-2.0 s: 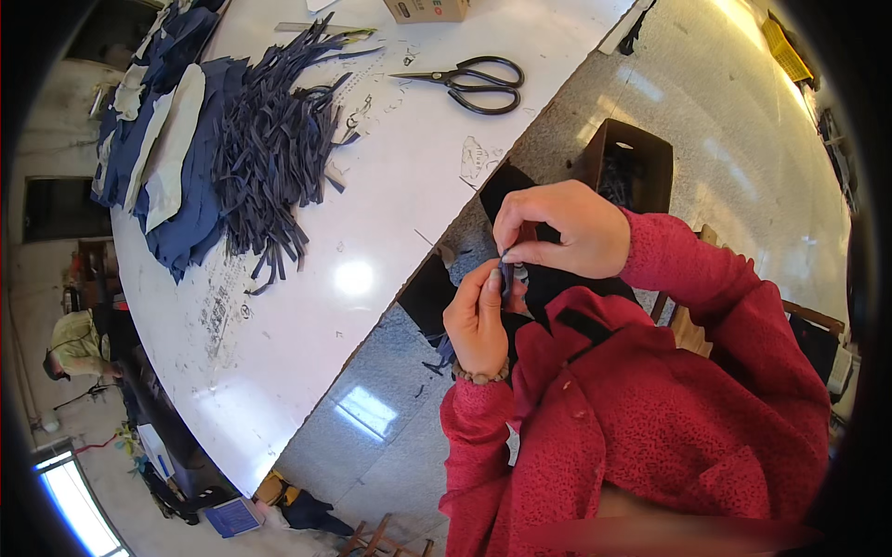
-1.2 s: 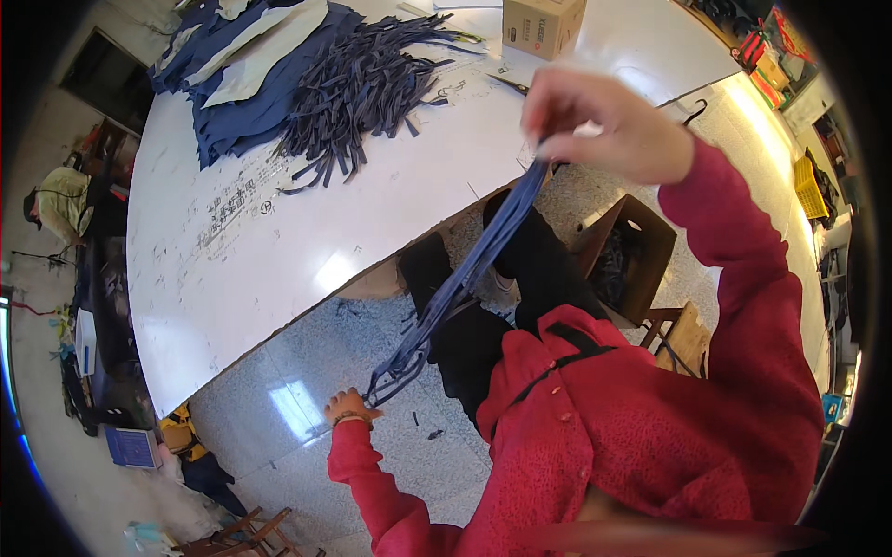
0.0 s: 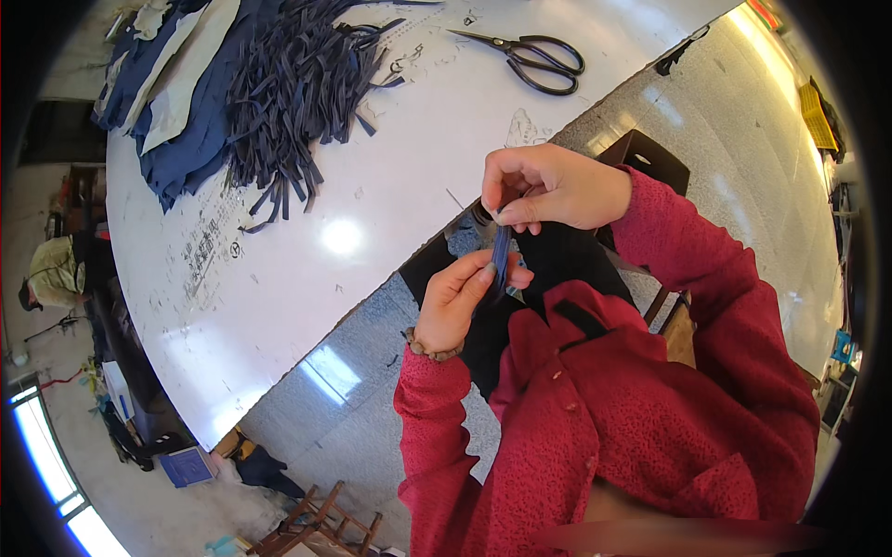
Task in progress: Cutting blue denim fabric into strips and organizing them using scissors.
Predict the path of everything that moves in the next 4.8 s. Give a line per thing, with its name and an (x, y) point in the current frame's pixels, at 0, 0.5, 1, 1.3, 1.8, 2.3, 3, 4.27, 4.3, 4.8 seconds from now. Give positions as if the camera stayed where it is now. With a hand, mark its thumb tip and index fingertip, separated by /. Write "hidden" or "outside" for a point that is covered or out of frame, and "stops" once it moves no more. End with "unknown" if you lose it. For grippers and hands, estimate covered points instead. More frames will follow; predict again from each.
bundle of blue denim strips: (502, 251) (494, 246) (495, 248) (488, 233) (485, 226) (489, 216) (483, 192) stops
left hand: (490, 267)/(509, 256) (471, 263)/(478, 256) (488, 274)/(497, 267) (479, 271)/(477, 273) (464, 264)/(458, 262) (465, 250)/(464, 248) (446, 221)/(444, 219) stops
right hand: (505, 222)/(500, 210) (504, 223)/(504, 216) (510, 223)/(507, 215) (504, 196)/(506, 190) (513, 189)/(521, 185) (518, 187)/(523, 179) (517, 168)/(523, 162) (544, 136)/(546, 119) (552, 124)/(553, 108) (544, 67)/(520, 35)

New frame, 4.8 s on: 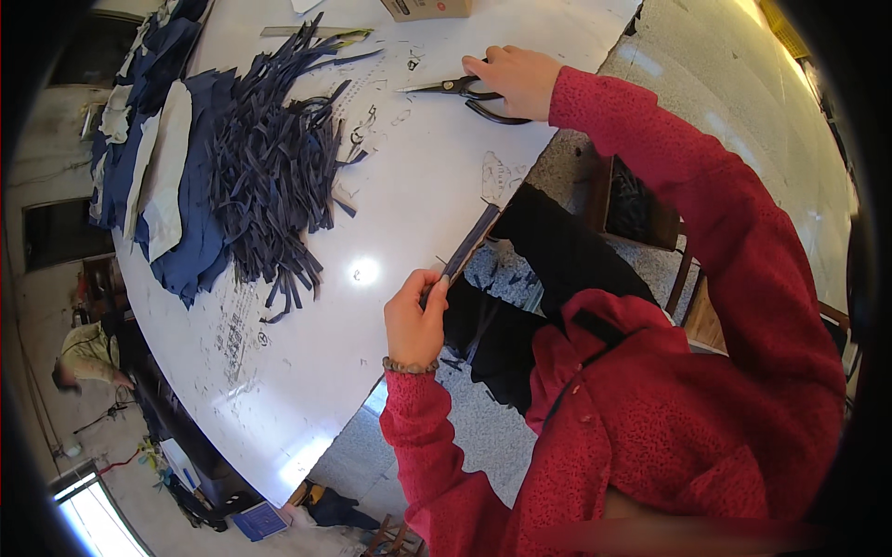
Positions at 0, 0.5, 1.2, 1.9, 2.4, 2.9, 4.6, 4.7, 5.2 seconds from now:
black-handled scissors: (463, 89) (523, 298) (528, 314) (508, 305) (507, 304) (509, 304) (567, 245) (558, 247) (538, 200)
bundle of blue denim strips: (468, 245) (470, 245) (472, 247) (470, 243) (472, 244) (448, 247) (565, 296) (559, 294) (511, 283)
left hand: (440, 281)/(439, 281) (444, 280)/(443, 280) (446, 280)/(446, 281) (446, 278)/(446, 276) (445, 278)/(445, 279) (434, 279)/(437, 280) (557, 298)/(556, 292) (547, 301)/(547, 299) (483, 312)/(485, 299)
right hand: (504, 88)/(470, 61) (544, 331)/(535, 297) (534, 337)/(533, 312) (506, 328)/(519, 304) (507, 325)/(518, 303) (498, 324)/(515, 300) (571, 292)/(562, 245) (566, 289)/(557, 245) (543, 253)/(535, 210)

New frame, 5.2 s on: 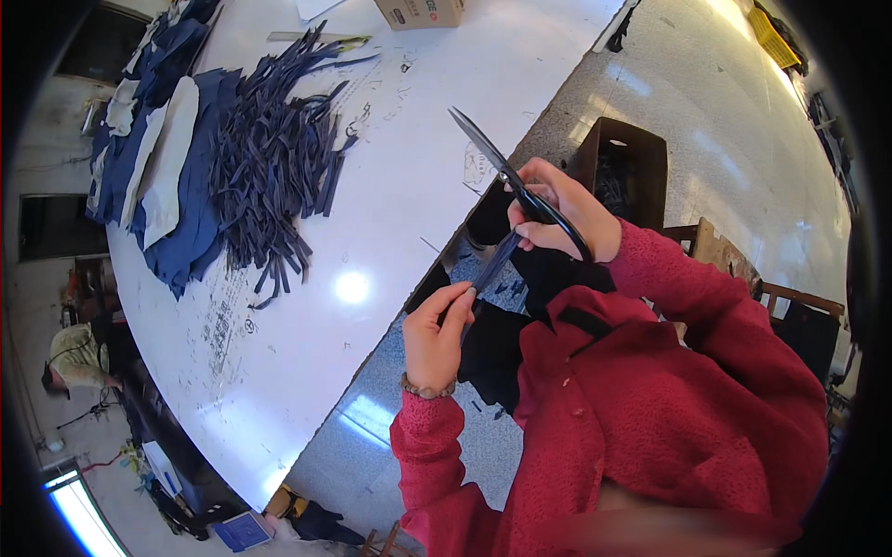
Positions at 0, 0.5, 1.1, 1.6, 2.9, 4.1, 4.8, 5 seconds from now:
black-handled scissors: (516, 181) (493, 170) (495, 164) (490, 163) (487, 157) (513, 271) (518, 216) (494, 130)
bundle of blue denim strips: (493, 265) (466, 249) (460, 239) (459, 240) (458, 234) hidden (429, 233) (434, 233)
left hand: (466, 295)/(468, 284) (442, 287)/(439, 277) (426, 278)/(431, 267) stops
right hand: (523, 233)/(514, 194) (499, 211)/(491, 173) (496, 201)/(489, 167) (492, 201)/(487, 167) (485, 194)/(481, 160) (525, 300)/(525, 265) (530, 248)/(526, 211) (512, 152)/(500, 117)

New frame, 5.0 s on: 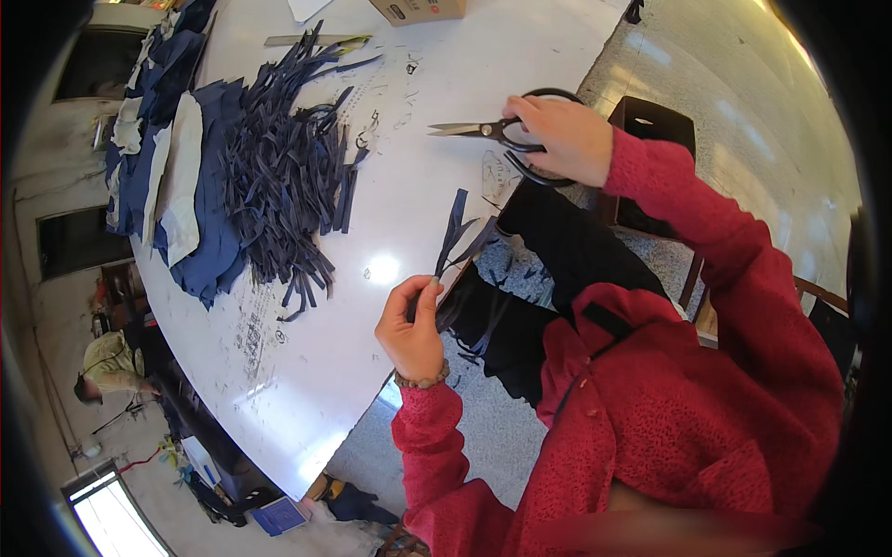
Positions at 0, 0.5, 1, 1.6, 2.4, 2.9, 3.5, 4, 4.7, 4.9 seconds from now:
black-handled scissors: (507, 134) (477, 113) stops
bundle of blue denim strips: (452, 248) (488, 261) (513, 296) (506, 317) (515, 313) (501, 304) stops
left hand: (429, 287)/(427, 279) (467, 308)/(464, 301) (507, 343)/(507, 338) (505, 331)/(491, 318) (508, 324)/(498, 319) (494, 320)/(478, 309) (495, 315)/(486, 309) (493, 314)/(486, 305) (501, 315)/(496, 304) (502, 315)/(498, 305)
right hand: (529, 155)/(513, 119) (517, 316)/(518, 305) (510, 302)/(506, 301) (517, 332)/(513, 315) (517, 334)/(517, 319) (511, 317)/(509, 308) (514, 312)/(517, 301) (517, 302)/(520, 294) stops

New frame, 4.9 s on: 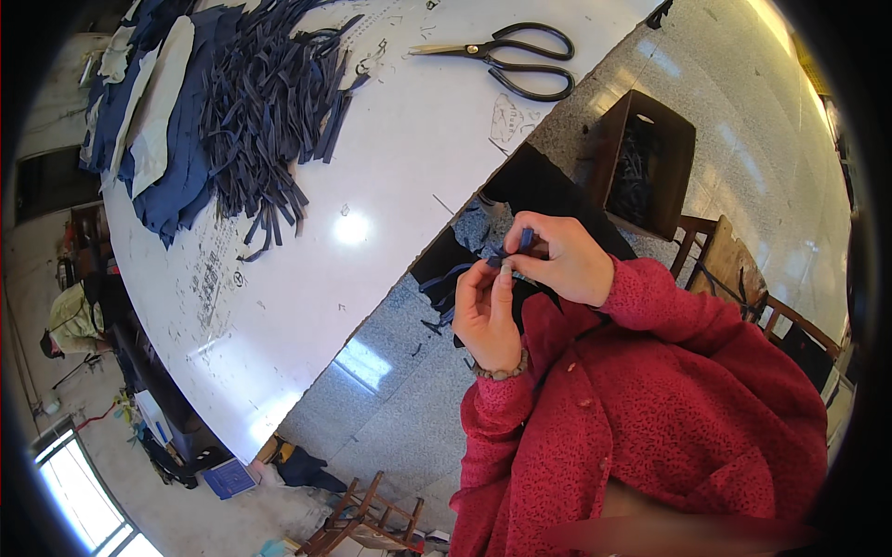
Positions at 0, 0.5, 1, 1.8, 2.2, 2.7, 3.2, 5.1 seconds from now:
bundle of blue denim strips: (502, 258) (497, 279) (495, 269) (489, 279) (484, 274) (488, 275) (492, 274) (510, 241)
left hand: (494, 272)/(491, 261) (482, 273)/(476, 267) (489, 277)/(484, 266) (470, 281)/(470, 272) (461, 278)/(460, 271) (480, 283)/(476, 270) (490, 284)/(491, 272) (503, 264)/(502, 260)
right hand: (513, 262)/(517, 251) (508, 284)/(515, 281) (507, 271)/(514, 274) (513, 264)/(510, 259) (513, 278)/(516, 269) (504, 276)/(509, 275) (507, 279)/(514, 274) (519, 225)/(517, 211)

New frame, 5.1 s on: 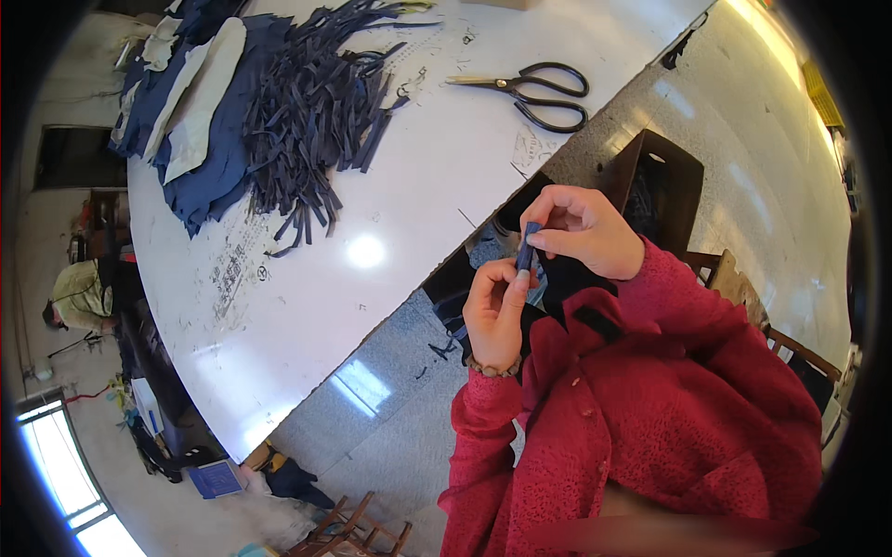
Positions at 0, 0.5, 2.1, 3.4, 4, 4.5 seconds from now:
bundle of blue denim strips: (525, 255) (523, 246) (510, 266) (513, 236) (532, 264) (528, 266)
left hand: (518, 276)/(517, 273) (504, 306)/(505, 321) (502, 284)/(506, 288) (492, 270)/(486, 266) (521, 284)/(503, 247) (510, 287)/(506, 277)
right hand: (534, 240)/(533, 228) (554, 184)/(553, 175) (517, 256)/(520, 249) (534, 213)/(534, 204) (558, 247)/(565, 236) (556, 249)/(561, 239)

